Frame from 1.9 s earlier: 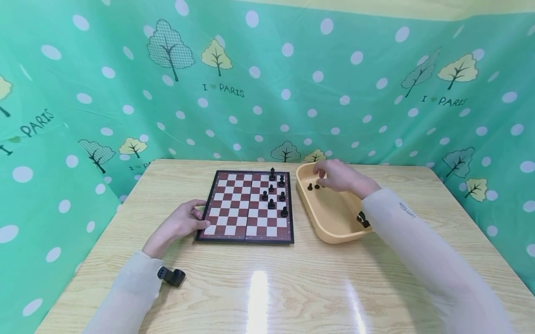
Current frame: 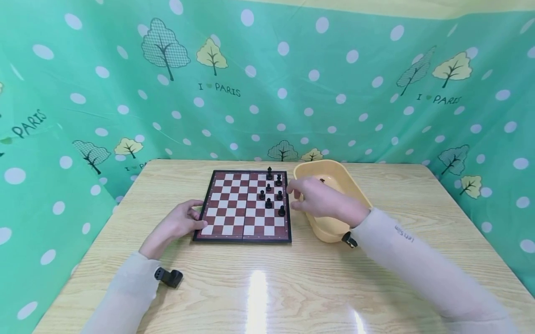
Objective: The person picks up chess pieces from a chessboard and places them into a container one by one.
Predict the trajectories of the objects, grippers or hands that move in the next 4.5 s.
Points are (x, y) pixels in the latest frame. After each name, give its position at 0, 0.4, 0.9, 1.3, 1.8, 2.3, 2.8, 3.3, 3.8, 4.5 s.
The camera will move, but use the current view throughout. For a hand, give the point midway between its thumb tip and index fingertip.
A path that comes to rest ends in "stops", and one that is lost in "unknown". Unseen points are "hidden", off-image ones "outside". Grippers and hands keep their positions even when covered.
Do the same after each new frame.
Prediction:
black chess piece: (282, 211) (282, 211) (282, 211) (282, 211) (282, 210) (282, 210) (283, 206) (298, 193) (310, 188) (315, 186)
right hand: (285, 201) (280, 207) (277, 208) (276, 212) (276, 211) (276, 212) (278, 206) (294, 195) (310, 187) (314, 185)

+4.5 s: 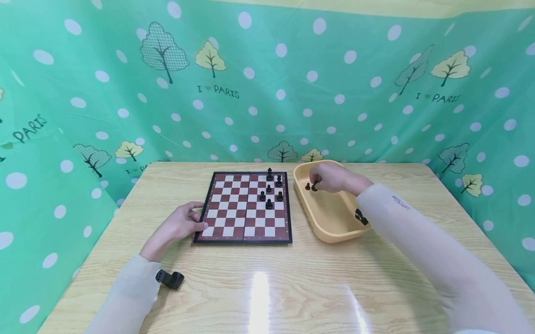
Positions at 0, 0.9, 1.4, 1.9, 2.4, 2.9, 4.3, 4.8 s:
right hand: (313, 186) (309, 193) (311, 191) (310, 184) (306, 181) (300, 178) (263, 197) (263, 203)

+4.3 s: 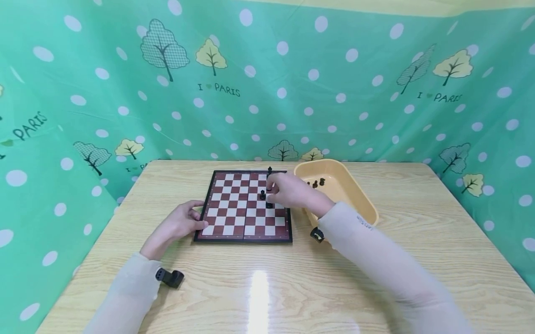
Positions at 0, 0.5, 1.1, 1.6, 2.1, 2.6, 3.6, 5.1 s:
black chess piece: (269, 205) (268, 204) (269, 203) (268, 202) (271, 190) (293, 178) (316, 184) (320, 190)
right hand: (264, 196) (263, 202) (264, 203) (263, 201) (268, 189) (289, 178) (316, 183) (319, 190)

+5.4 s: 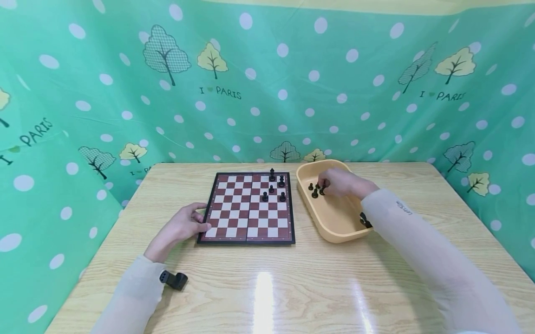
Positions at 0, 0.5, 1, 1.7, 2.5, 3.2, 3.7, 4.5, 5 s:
right hand: (321, 190) (321, 188) (315, 184) (300, 183) (280, 188) (278, 192) (278, 196) (279, 197) (281, 193)

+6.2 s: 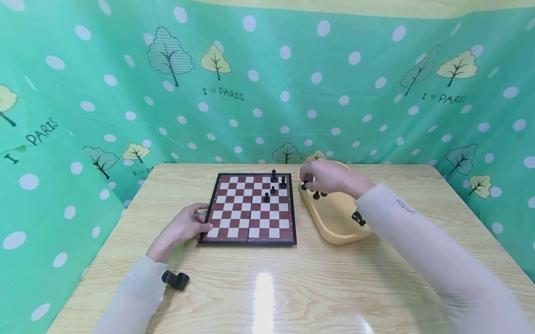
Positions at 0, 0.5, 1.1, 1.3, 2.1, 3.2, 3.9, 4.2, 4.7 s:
black chess piece: (305, 186) (313, 184) (320, 188) (319, 190) (318, 193) (319, 202) stops
right hand: (302, 184) (310, 184) (318, 189) (318, 192) (315, 196) (318, 203) (317, 200) (315, 196) (307, 190)

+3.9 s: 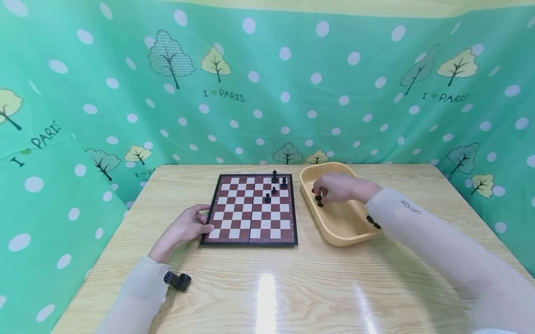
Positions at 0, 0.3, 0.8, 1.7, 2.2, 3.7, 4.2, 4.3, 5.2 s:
right hand: (318, 200) (316, 196) (307, 191) (286, 188) (274, 191) (264, 199) (264, 198) (264, 198) (265, 194)

